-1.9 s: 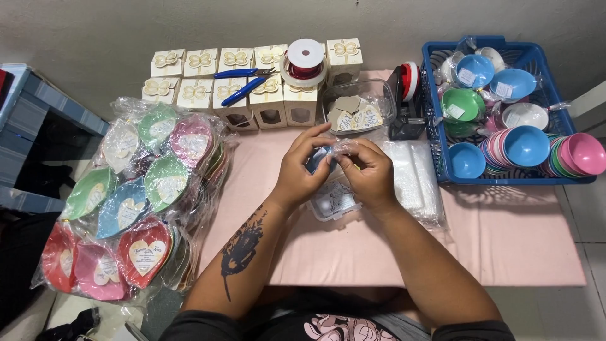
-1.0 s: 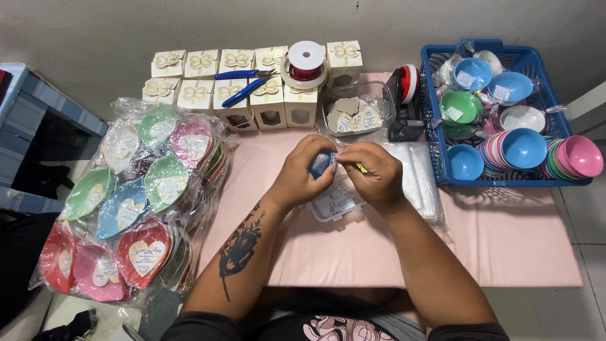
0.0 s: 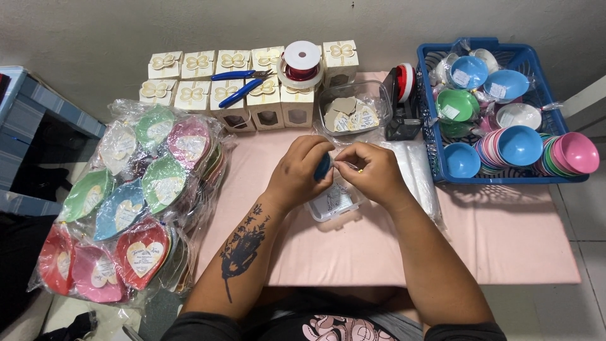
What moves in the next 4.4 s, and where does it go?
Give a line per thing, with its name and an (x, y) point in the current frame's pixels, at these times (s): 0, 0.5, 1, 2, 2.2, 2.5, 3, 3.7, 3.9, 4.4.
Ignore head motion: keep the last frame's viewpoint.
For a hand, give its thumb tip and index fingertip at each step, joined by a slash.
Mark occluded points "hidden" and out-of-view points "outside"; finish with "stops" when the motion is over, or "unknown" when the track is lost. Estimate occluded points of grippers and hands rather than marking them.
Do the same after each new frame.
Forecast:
left hand: (334, 166)/(334, 149) (337, 171)/(337, 163) (326, 170)/(330, 165) (330, 162)/(341, 142) (333, 163)/(345, 142) (343, 170)/(342, 143) (332, 168)/(325, 156) (333, 161)/(333, 155) (333, 161)/(334, 157) (335, 160)/(335, 166)
right hand: (337, 165)/(337, 158) (342, 166)/(336, 162) (329, 168)/(328, 168) (341, 155)/(340, 152) (341, 153)/(342, 147) (345, 150)/(342, 146) (334, 159)/(332, 158) (336, 153)/(335, 152) (339, 149)/(337, 152) (350, 151)/(338, 141)

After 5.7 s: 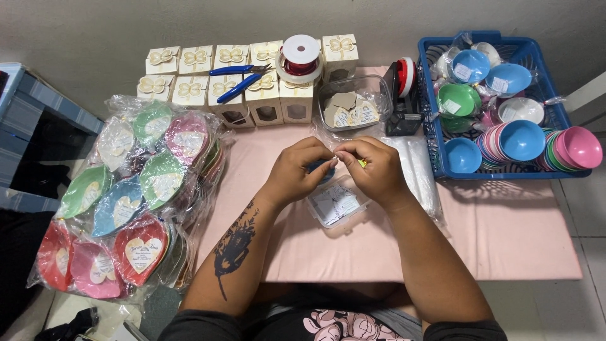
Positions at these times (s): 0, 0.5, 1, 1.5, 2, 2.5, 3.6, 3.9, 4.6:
blue bowl wrapped in clear plastic: (321, 170) (314, 164) (316, 167) (317, 168) (317, 169) (318, 170) (321, 186) (323, 178) (327, 172)
left hand: (334, 164)/(335, 161) (320, 146)/(321, 150) (325, 149)/(324, 153) (326, 153)/(326, 155) (326, 152)/(324, 154) (327, 153)/(327, 155) (331, 163)/(330, 175) (330, 164)/(333, 165) (331, 158)/(331, 158)
right hand: (339, 151)/(338, 150) (375, 144)/(373, 141) (367, 155)/(366, 150) (359, 158)/(356, 153) (358, 154)/(357, 152) (354, 147)/(353, 145) (335, 171)/(333, 156) (338, 166)/(338, 155) (337, 155)/(344, 152)

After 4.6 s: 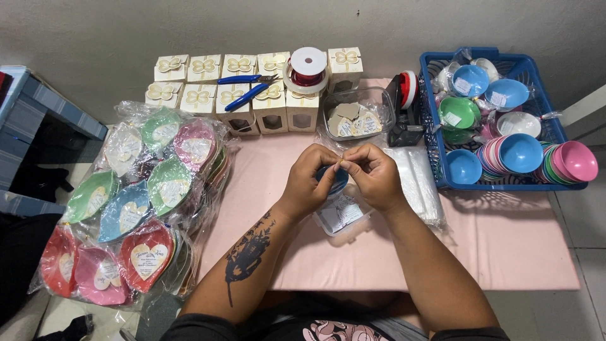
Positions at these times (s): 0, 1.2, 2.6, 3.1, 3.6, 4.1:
right hand: (343, 162)/(349, 159) (344, 157)/(346, 156) (343, 163)/(347, 146) (341, 161)/(342, 153) (341, 160)/(342, 160) (342, 162)/(344, 162)

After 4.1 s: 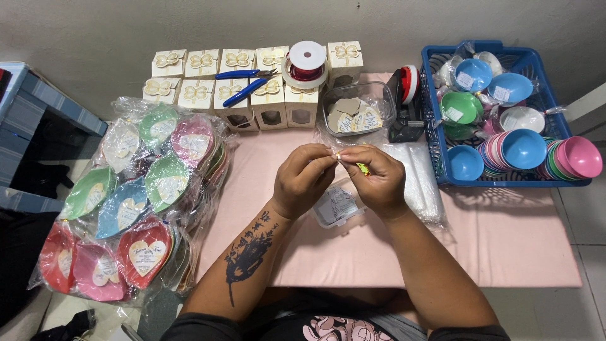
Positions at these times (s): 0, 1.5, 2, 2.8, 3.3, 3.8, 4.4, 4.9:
blue bowl wrapped in clear plastic: (324, 173) (328, 171) (327, 175) (328, 175) (328, 179) (328, 161) (340, 137) (350, 129)
left hand: (335, 157)/(335, 158) (336, 160)/(336, 156) (336, 159)/(337, 151) (336, 159)/(339, 156) (326, 154)/(330, 155) (314, 146)/(319, 142) (292, 139)/(305, 137) (303, 144)/(312, 152)
right hand: (341, 160)/(344, 160) (344, 156)/(342, 159) (344, 156)/(342, 159) (344, 153)/(346, 153) (339, 158)/(340, 154) (350, 150)/(350, 149) (371, 137)/(365, 152) (378, 135)/(374, 149)

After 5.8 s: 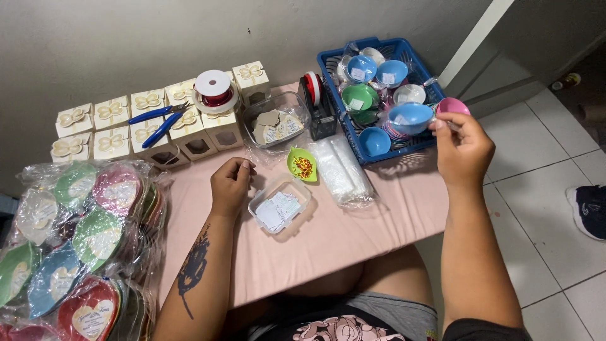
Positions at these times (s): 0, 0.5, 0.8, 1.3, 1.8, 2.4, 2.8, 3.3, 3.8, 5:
blue bowl wrapped in clear plastic: (410, 117) (434, 56) (408, 96) stops
small clear plastic bag: hidden hidden hidden hidden hidden hidden hidden (359, 190) (363, 200) (292, 168)
left hand: (244, 163)/(252, 168) (251, 161)/(256, 167) (252, 161)/(258, 167) (250, 161)/(257, 166) (252, 176)/(260, 179) (344, 193)/(340, 183) (350, 194)/(345, 181) (351, 196)/(344, 185) (353, 200)/(352, 177) (268, 173)/(268, 169)
right hand: (441, 120)/(439, 116) (467, 36)/(461, 33) (420, 51)/(429, 29) (362, 181)/(359, 181) (365, 202)/(359, 196) (362, 197)/(351, 184) (355, 187)/(348, 178) (353, 185)/(362, 192) (362, 204)/(363, 204) (315, 172)/(322, 139)

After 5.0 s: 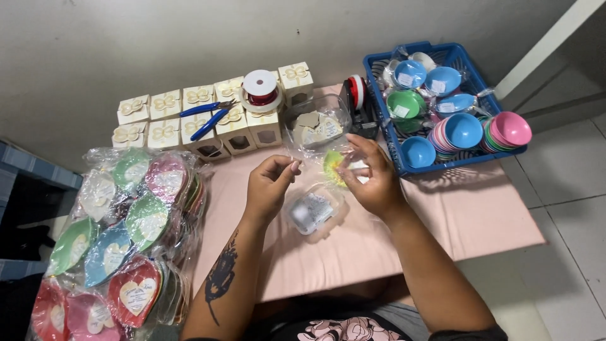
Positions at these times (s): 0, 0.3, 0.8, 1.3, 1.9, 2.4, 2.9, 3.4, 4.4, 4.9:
small blue bowl: (418, 152) (418, 152) (418, 152) (418, 152) (418, 152) (411, 153) (409, 153) (381, 139) (324, 152) (307, 159)
small clear plastic bag: (320, 163) (296, 155) (303, 160) (299, 173) (301, 168) (304, 169) (302, 168) (298, 162) (286, 154) (292, 149)
left hand: (296, 165)/(296, 162) (290, 166)/(291, 146) (293, 161)/(294, 171) (289, 167)/(293, 174) (293, 164)/(294, 173) (293, 166)/(294, 174) (292, 167)/(294, 177) (292, 158)/(298, 167) (272, 152)/(282, 159) (292, 158)/(292, 153)
right hand: (342, 169)/(353, 136) (317, 150)/(320, 147) (326, 148)/(325, 144) (329, 151)/(325, 143) (411, 130)/(403, 126) (418, 144)/(413, 134) (417, 142)/(414, 136) (394, 124)/(397, 124) (340, 139)/(340, 143) (322, 148)/(321, 146)

